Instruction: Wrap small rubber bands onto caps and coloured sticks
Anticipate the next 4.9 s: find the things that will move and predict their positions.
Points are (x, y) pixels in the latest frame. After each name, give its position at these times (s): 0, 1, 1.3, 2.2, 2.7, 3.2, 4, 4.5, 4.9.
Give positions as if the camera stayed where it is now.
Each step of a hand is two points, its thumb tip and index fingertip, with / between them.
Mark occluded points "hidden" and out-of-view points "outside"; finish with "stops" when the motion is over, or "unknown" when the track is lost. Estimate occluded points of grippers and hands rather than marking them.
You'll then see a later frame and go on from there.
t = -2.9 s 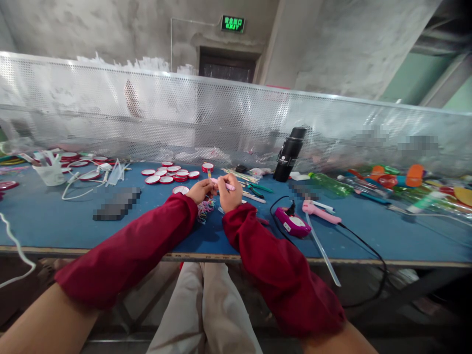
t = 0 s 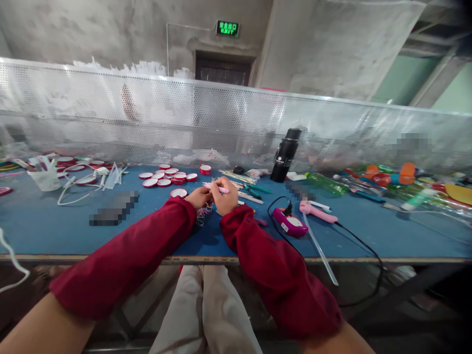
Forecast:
left hand: (218, 195)/(215, 199) (218, 197)/(215, 200) (220, 195)/(215, 198) (216, 188)/(214, 190) (216, 188)/(213, 191) (215, 188)/(213, 191) (216, 188)/(213, 191) (214, 188)/(213, 191) (212, 186)/(213, 190)

